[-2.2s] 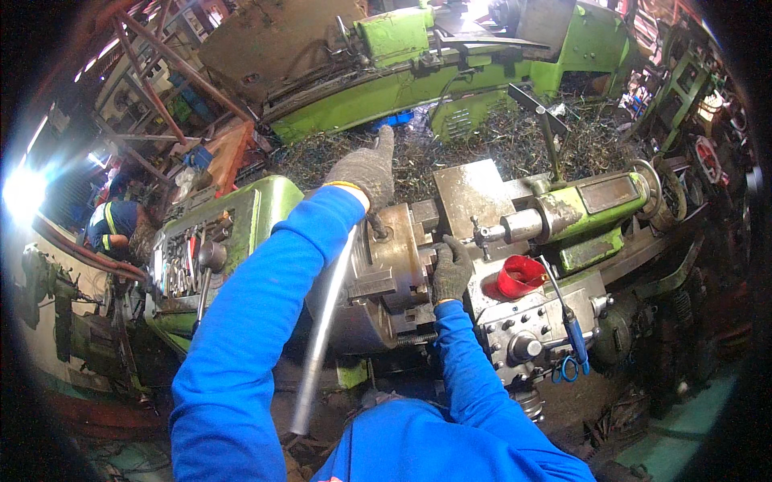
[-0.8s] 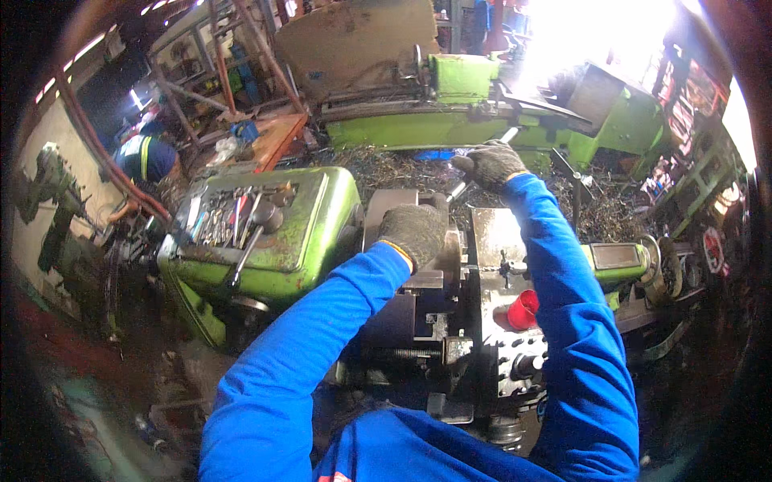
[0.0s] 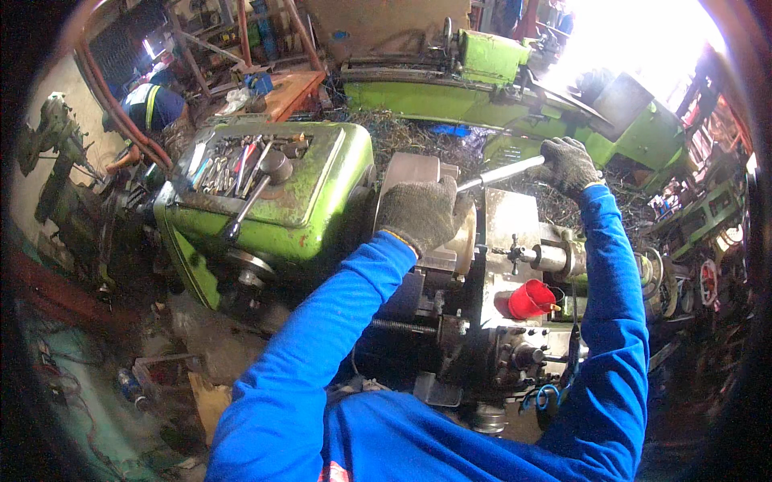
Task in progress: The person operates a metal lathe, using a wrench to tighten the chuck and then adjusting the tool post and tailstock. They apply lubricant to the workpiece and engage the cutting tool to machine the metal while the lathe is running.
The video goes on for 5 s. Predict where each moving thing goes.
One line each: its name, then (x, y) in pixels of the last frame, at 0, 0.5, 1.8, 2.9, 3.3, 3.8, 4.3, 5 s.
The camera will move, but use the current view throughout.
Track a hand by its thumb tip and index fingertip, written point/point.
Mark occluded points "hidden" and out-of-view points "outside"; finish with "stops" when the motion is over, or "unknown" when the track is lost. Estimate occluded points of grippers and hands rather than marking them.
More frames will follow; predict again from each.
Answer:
T-handle chuck key with steel pipe extension: (476, 182) (480, 188) (448, 158) (371, 219) (393, 233) (433, 254) (409, 262) (382, 232)
left hand: (468, 203)/(444, 199) (463, 204)/(435, 198) (472, 216)/(473, 186) (467, 194)/(454, 184) (454, 175)/(461, 138) (448, 166)/(454, 129) (442, 163)/(456, 134) (466, 180)/(496, 156)
right hand: (533, 171)/(550, 156) (567, 184)/(573, 181) (500, 75)/(503, 67) (483, 254)/(479, 249) (479, 253)/(479, 247) (479, 252)/(480, 243) stops

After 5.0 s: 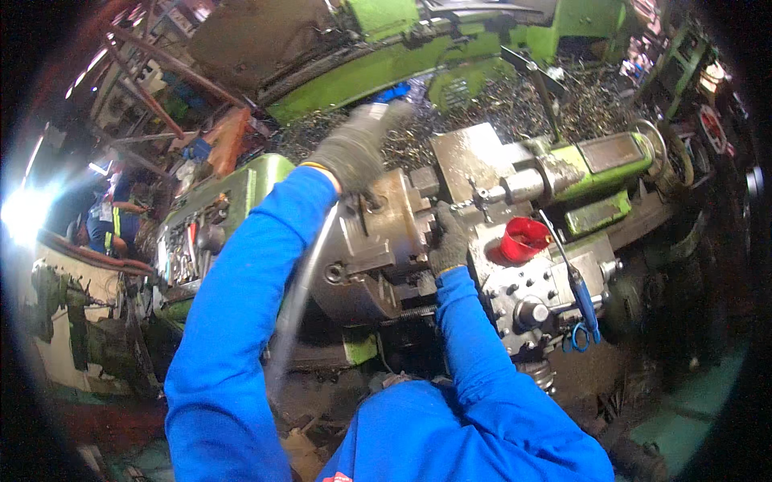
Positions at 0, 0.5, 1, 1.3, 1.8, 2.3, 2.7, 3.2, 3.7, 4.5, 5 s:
T-handle chuck key with steel pipe extension: (316, 251) (367, 140) (377, 125) (387, 119) (386, 127) (394, 131) (404, 132) (412, 143) (427, 140) (447, 128) (431, 117)
left hand: (378, 155)/(399, 112) (359, 233)/(380, 195) (369, 178)/(366, 141) (361, 174)/(349, 140) (371, 163)/(357, 162) (357, 166)/(347, 165) (362, 170)/(348, 169) (353, 162)/(347, 158) (361, 158)/(358, 154) (399, 156)/(394, 136) (344, 155)/(339, 144)
right hand: (445, 207)/(442, 207) (454, 202)/(449, 208) (463, 184)/(470, 176) (364, 92)/(384, 77) (404, 119)/(410, 99) (474, 105)/(492, 81) (496, 99)/(508, 80) (516, 138)/(551, 127) (528, 137)/(558, 126) (624, 346)/(631, 332) (589, 409)/(591, 409)

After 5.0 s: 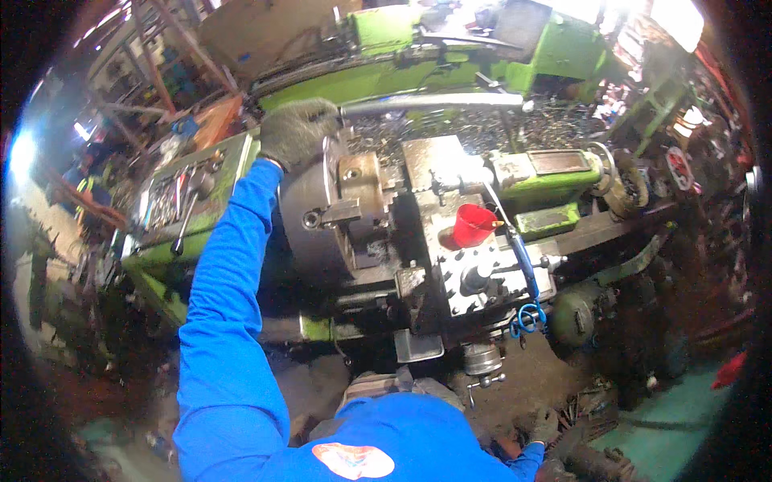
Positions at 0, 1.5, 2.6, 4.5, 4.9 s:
T-handle chuck key with steel pipe extension: (404, 104) (262, 348) hidden hidden hidden
left hand: (335, 121)/(331, 115) (284, 340)/(293, 341) (264, 330)/(256, 326) (310, 146)/(288, 135) (326, 164)/(282, 148)
right hand: (543, 406)/(545, 406) (496, 468)/(501, 461) (599, 272)/(600, 272) (605, 217)/(607, 216) (596, 253)/(597, 248)

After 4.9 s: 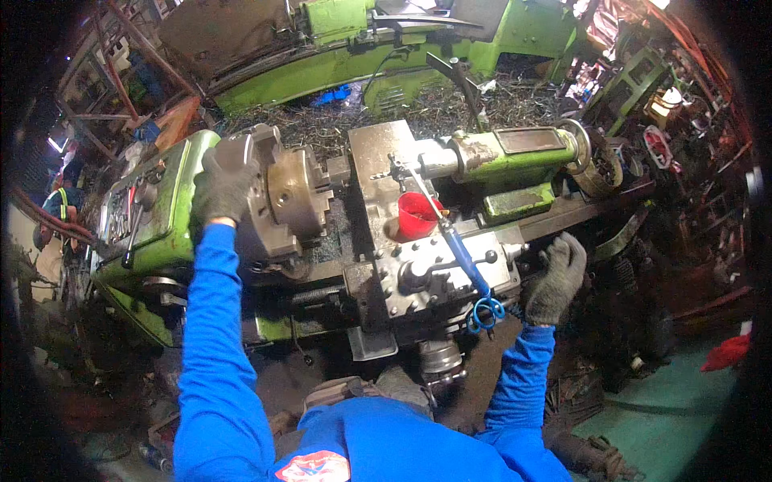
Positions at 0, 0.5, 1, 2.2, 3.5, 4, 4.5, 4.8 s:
large round lathe chuck: (271, 202) (253, 207) stops
left hand: (253, 164)/(211, 152) (298, 297)/(269, 277) (161, 268)/(149, 266) (282, 271)/(298, 250) (161, 223)/(158, 235) (297, 366)/(295, 365) (297, 341)/(304, 344) (299, 354)/(296, 346)
right hand: (559, 240)/(560, 235) (488, 193)/(500, 197) (499, 193)/(511, 203) (498, 193)/(510, 201) (490, 194)/(502, 202) (508, 197)/(526, 202) (508, 197)/(528, 204) (501, 196)/(517, 203)

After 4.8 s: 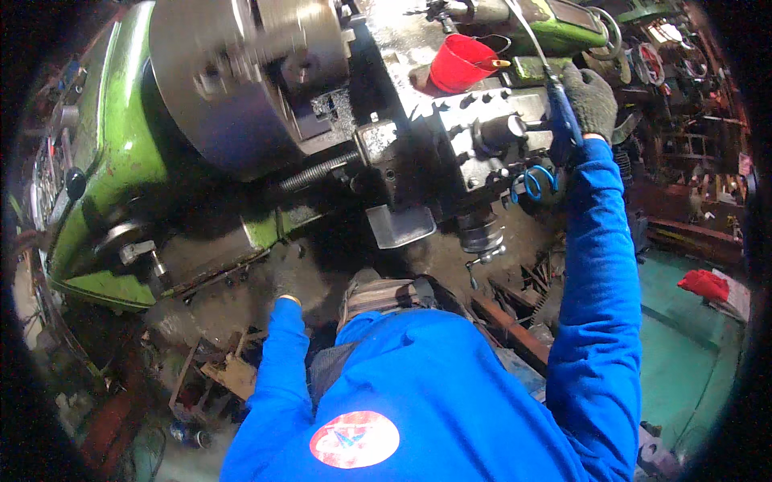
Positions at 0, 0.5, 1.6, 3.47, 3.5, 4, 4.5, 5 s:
small red-handled brush: (489, 64) hidden hidden (483, 48) (487, 47) (501, 60) (499, 59) (494, 61)
left hand: (302, 253)/(295, 242) (354, 254)/(337, 239) (524, 142)/(499, 105) (492, 148)/(476, 115) (493, 148)/(477, 114) (495, 143)/(478, 112) (489, 146)/(468, 113) (487, 144)/(468, 112)
right hand: (566, 62)/(573, 74) (540, 58)/(542, 61) (538, 72)/(532, 73) (492, 45)/(484, 39) (497, 45)/(489, 39) (511, 67)/(509, 61) (514, 72)/(513, 64) (510, 76)/(505, 65)

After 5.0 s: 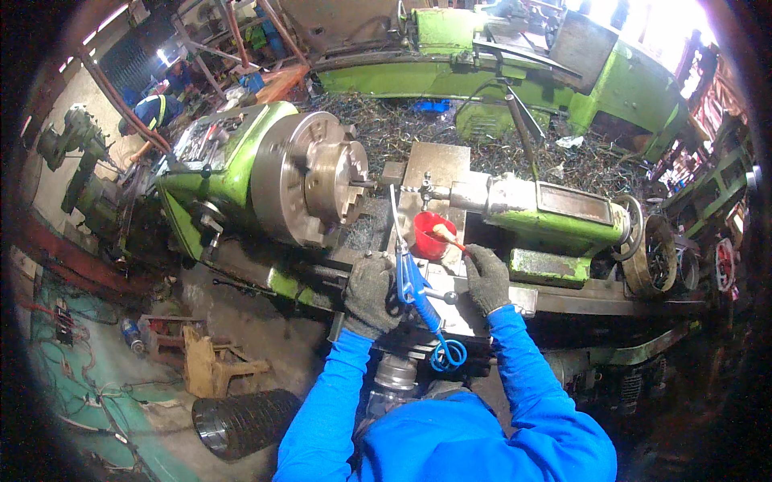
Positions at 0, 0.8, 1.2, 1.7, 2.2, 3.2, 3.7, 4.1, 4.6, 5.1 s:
small red-handled brush: (456, 242) (454, 241) (456, 240) (460, 245) (468, 237) (412, 168) (414, 170) (414, 170) (418, 169) (408, 171)
right hand: (471, 259)/(472, 248) (467, 261)/(470, 248) (473, 261)/(473, 246) (468, 258)/(469, 250) (484, 239)/(485, 237) (416, 158)/(418, 162) (417, 162)/(421, 166) (417, 162)/(421, 164) (418, 158)/(422, 159) (404, 162)/(411, 164)

